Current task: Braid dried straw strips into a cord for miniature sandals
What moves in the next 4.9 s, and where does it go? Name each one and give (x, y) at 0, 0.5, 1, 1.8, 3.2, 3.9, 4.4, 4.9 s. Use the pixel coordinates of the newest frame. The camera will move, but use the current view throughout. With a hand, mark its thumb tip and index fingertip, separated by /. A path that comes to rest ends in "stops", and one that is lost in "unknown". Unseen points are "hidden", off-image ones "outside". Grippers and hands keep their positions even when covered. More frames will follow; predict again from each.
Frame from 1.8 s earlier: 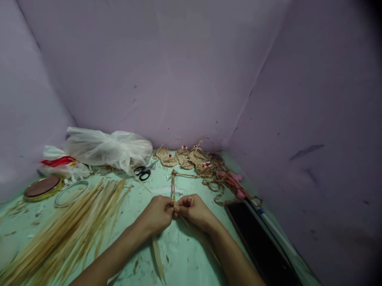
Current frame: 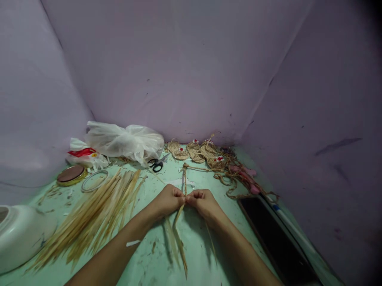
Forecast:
right hand: (185, 199)/(187, 203) (186, 200)/(185, 202) (187, 202)/(187, 204) (189, 217)/(186, 216) (184, 206)/(184, 208) (191, 208)/(187, 209) (186, 225)/(182, 224) (184, 205)/(183, 210)

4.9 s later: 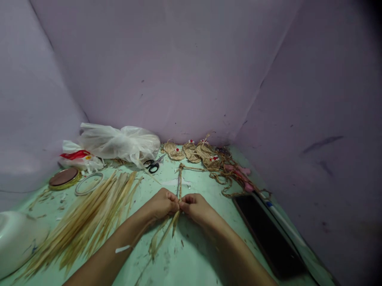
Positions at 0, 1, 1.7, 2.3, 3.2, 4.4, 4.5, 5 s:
right hand: (181, 205)/(179, 211) (180, 208)/(180, 209) (178, 207)/(181, 212) (181, 213)/(180, 216) (177, 224)/(181, 225) (181, 209)/(183, 209) (182, 209)/(183, 211) (185, 212)/(182, 214)

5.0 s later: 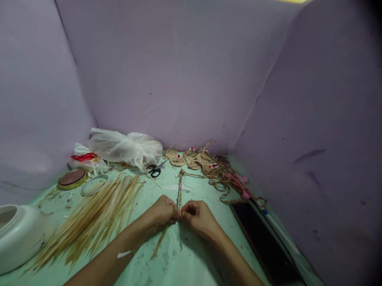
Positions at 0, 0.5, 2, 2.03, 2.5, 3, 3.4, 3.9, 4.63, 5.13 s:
left hand: (177, 216)/(178, 219) (179, 217)/(177, 220) (186, 226)/(185, 231) (186, 226)/(185, 231) (179, 219)/(177, 222) (177, 219)/(176, 223) (181, 218)/(180, 221) (175, 222)/(175, 227) (178, 214)/(179, 220) (175, 224)/(176, 226)
right hand: (184, 215)/(182, 216) (181, 224)/(179, 228) (183, 217)/(182, 217) (184, 217)/(183, 217) (181, 220)/(181, 220) (180, 228)/(178, 231) (192, 210)/(189, 213) (184, 221)/(184, 221) (181, 221)/(183, 218) (185, 222)/(185, 225)

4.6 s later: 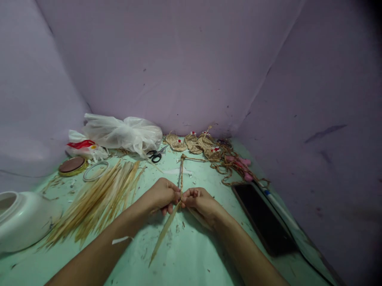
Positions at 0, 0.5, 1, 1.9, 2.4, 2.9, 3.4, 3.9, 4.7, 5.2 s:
left hand: (180, 197)/(182, 202) (177, 206)/(178, 207) (180, 205)/(178, 206) (177, 212)/(177, 213) (175, 195)/(179, 198) (184, 203)/(185, 206) (181, 206)/(179, 208) (178, 209)/(180, 211) (177, 210)/(176, 216) (186, 213)/(185, 217)
right hand: (184, 203)/(185, 200) (187, 204)/(187, 207) (184, 214)/(184, 218) (183, 206)/(183, 208) (184, 205)/(186, 206) (184, 202)/(185, 205) (187, 204)/(186, 208) (181, 217)/(179, 222) (184, 206)/(184, 207) (182, 206)/(183, 205)

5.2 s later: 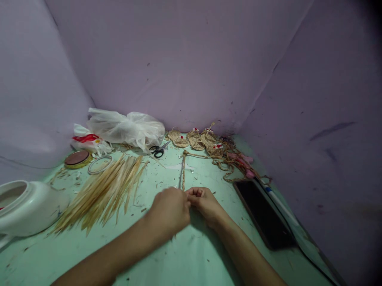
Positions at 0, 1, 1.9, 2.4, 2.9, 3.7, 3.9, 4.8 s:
single dried straw strip: hidden hidden hidden hidden hidden (125, 180) (125, 179) (145, 198)
left hand: (187, 206)/(186, 209) (182, 202)/(182, 205) (172, 200)/(172, 205) (133, 166)/(133, 167) unknown
right hand: (184, 199)/(185, 199) (184, 215)/(182, 220) (183, 201)/(185, 204) stops

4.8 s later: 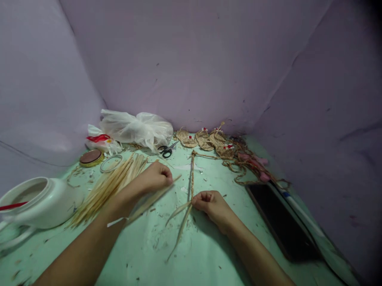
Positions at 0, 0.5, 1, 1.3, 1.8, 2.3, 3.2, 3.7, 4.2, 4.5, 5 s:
single dried straw strip: (154, 198) (166, 214) (164, 225) (161, 220) (160, 223) (155, 238) (214, 248) (223, 238) (220, 245) stops
left hand: (170, 184)/(169, 186) (178, 202)/(181, 202) unknown
right hand: (192, 203)/(194, 206) (192, 204)/(195, 206) (191, 204)/(196, 206) (192, 203)/(194, 205) (193, 202)/(194, 205) (193, 203)/(194, 205) (192, 201)/(196, 203) (194, 203)/(196, 204) (199, 207)/(200, 211) (198, 212)/(197, 216) (200, 194)/(200, 199)

